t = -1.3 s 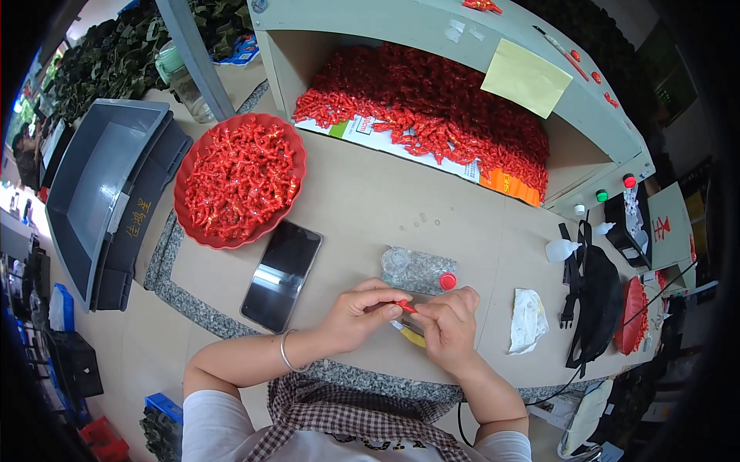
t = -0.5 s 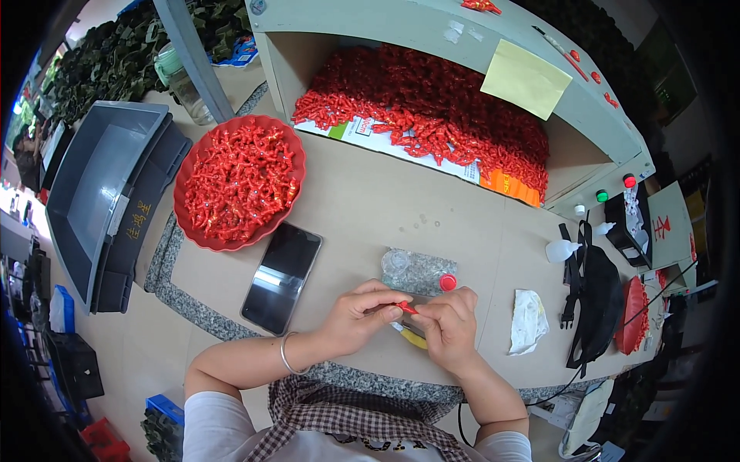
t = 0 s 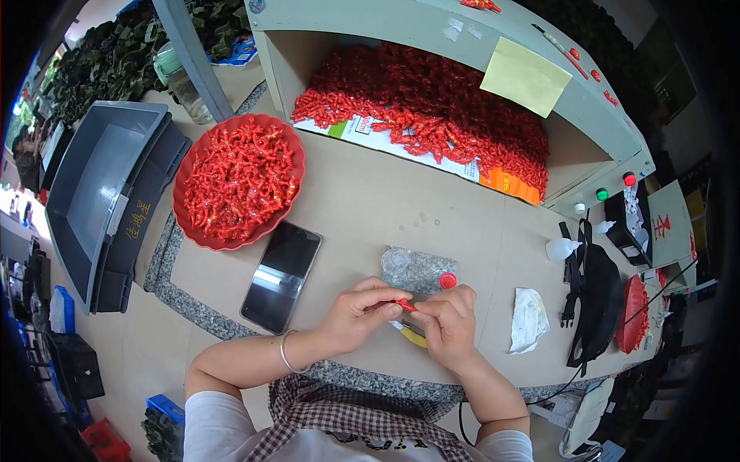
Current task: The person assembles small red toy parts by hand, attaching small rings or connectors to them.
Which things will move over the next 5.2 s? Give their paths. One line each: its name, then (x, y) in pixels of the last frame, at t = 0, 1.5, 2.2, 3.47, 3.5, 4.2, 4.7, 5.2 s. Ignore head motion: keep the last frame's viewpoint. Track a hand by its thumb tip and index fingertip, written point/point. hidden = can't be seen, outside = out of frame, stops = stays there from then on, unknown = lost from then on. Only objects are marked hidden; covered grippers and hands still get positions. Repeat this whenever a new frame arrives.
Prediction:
red toy figure: (405, 304) (395, 301) (397, 298) (391, 329) (391, 328) (395, 298) (392, 300) (396, 304)
left hand: (397, 311)/(407, 296) (392, 311)/(405, 281) (398, 309)/(409, 281) (402, 315)/(411, 311) (403, 315)/(412, 311) (399, 309)/(404, 292) stops
right hand: (414, 311)/(420, 308) (512, 176)/(514, 169) (489, 169)/(492, 164) (422, 323)/(418, 317) (422, 323)/(417, 319) (470, 300)/(472, 298) (463, 296)/(465, 290) (462, 306)/(457, 293)

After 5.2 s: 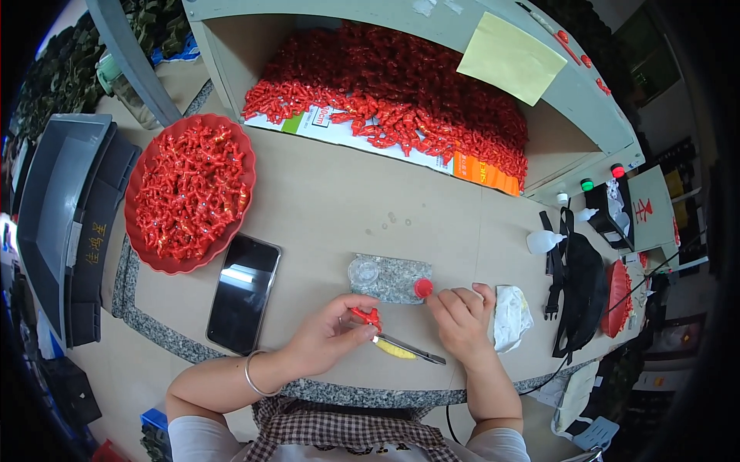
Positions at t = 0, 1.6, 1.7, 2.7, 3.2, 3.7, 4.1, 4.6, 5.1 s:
red toy figure: (368, 316) (382, 325) (382, 324) hidden hidden (377, 320) (376, 318) (376, 313) (341, 283)
left hand: (371, 332)/(376, 304) (376, 328)/(386, 312) (376, 329)/(386, 313) (376, 333)/(384, 322) (374, 330)/(382, 319) (379, 330)/(385, 311) (377, 328)/(383, 311) (374, 324)/(376, 300) (346, 294)/(343, 275)
right hand: (440, 311)/(433, 298) (400, 335)/(403, 330) (399, 336)/(402, 331) (389, 339)/(397, 331) (386, 338)/(393, 329) (392, 328)/(396, 319) (390, 329)/(395, 319) (390, 327)/(394, 315) (404, 324)/(408, 309)

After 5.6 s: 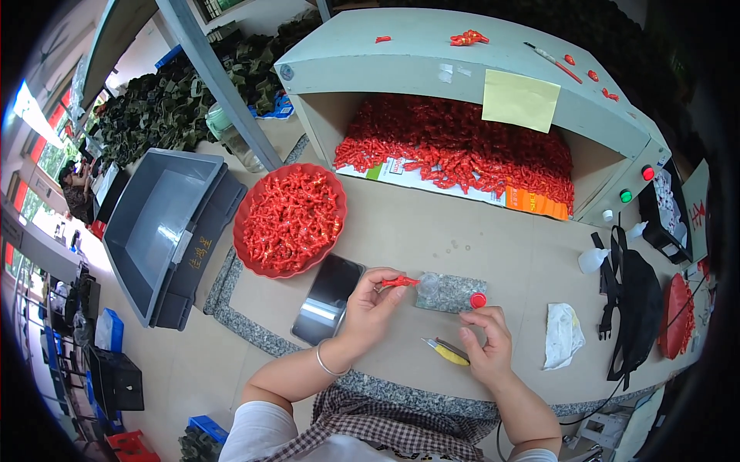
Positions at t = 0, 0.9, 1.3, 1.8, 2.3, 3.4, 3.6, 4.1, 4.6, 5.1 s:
red toy figure: (400, 282) (442, 328) (439, 328) (440, 330) (441, 332) (437, 331) (437, 331) (433, 330) (436, 339) (438, 341)
left hand: (402, 292)/(399, 276) (429, 334)/(443, 306) (433, 338)/(443, 318) (434, 335)/(441, 326) (434, 336)/(440, 328) (433, 337)/(440, 329) (432, 338)/(439, 328) (430, 339)/(436, 329) (435, 347)/(441, 339) (437, 350)/(442, 342)
right hand: (460, 330)/(464, 319) (459, 335)/(459, 327) (454, 337)/(457, 329) (449, 339)/(455, 328) (451, 338)/(455, 329) (453, 338)/(452, 331) (454, 338)/(453, 330) (500, 313)/(500, 308) (496, 303)/(501, 307) (492, 300)/(497, 306)

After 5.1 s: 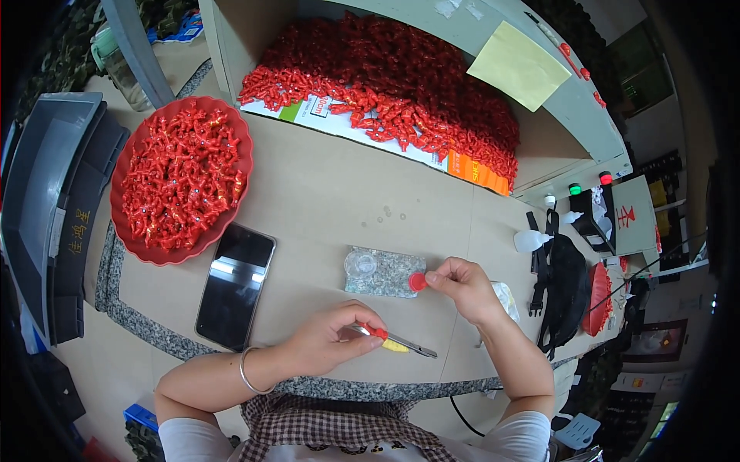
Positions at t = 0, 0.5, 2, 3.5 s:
red toy figure: (377, 331) (376, 330) (380, 322) (376, 312)
left hand: (377, 343)/(381, 333) (375, 340)/(382, 330) (370, 324)/(382, 313) (368, 316)/(378, 306)
right hand: (428, 276)/(432, 282) (428, 273)/(433, 281) (384, 334)/(395, 330) (380, 324)/(394, 318)

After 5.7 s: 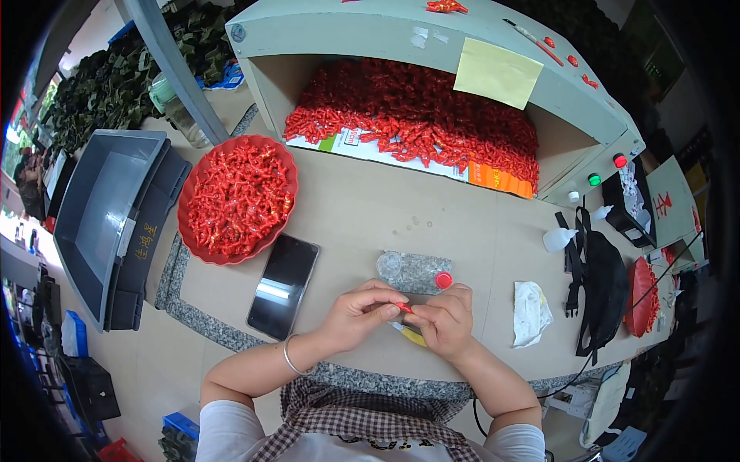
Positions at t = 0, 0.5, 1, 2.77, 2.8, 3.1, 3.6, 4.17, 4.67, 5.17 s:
red toy figure: (402, 307) (403, 307) (405, 308) (404, 300) (404, 300) (398, 297) (287, 248) (328, 257) hidden hidden
right hand: (406, 318)/(415, 311) (406, 317)/(415, 310) (407, 319)/(417, 312) (413, 311)/(421, 299) (413, 311)/(421, 299) (415, 313)/(425, 297) (427, 305)/(429, 300) (433, 306)/(433, 302) (431, 303)/(431, 301) (433, 300)/(435, 296)

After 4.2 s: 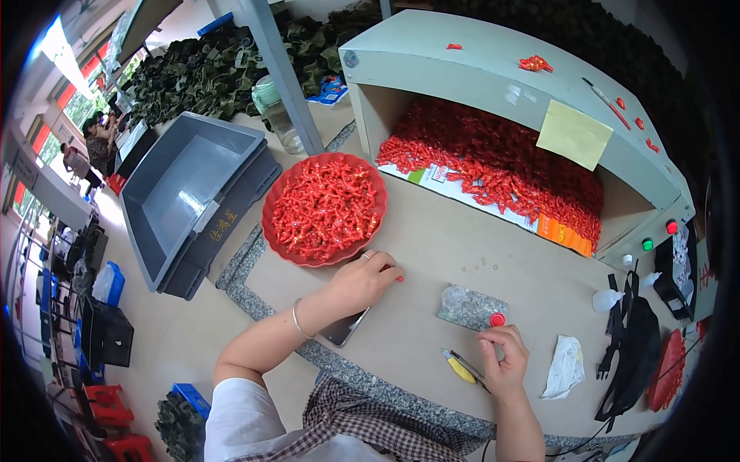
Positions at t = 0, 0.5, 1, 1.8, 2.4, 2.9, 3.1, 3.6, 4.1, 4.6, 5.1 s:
red toy figure body: hidden hidden hidden hidden (454, 333) (455, 338) (457, 341) (461, 345) (455, 341) (452, 350) (454, 348)
small red toy limb: hidden hidden hidden hidden hidden hidden hidden hidden (459, 240) (463, 342) (467, 354)
left hand: (387, 283)/(397, 272) (345, 202)/(344, 185) (475, 212)/(479, 199) (450, 339)/(460, 331) (449, 340)/(466, 331) (449, 343)/(467, 338) (452, 345)/(469, 341) (456, 349)/(473, 343) (454, 348)/(467, 342) (453, 346)/(465, 345) (454, 356)/(464, 347)
right hand: (482, 341)/(484, 337) (481, 338)/(482, 336) (483, 336)/(486, 332) (463, 354)/(470, 341) (501, 296)/(504, 286) (433, 171)/(428, 160) (433, 168)/(423, 156) (433, 167)/(425, 156) (464, 240)/(462, 231) (470, 346)/(469, 336) (474, 359)/(477, 355)

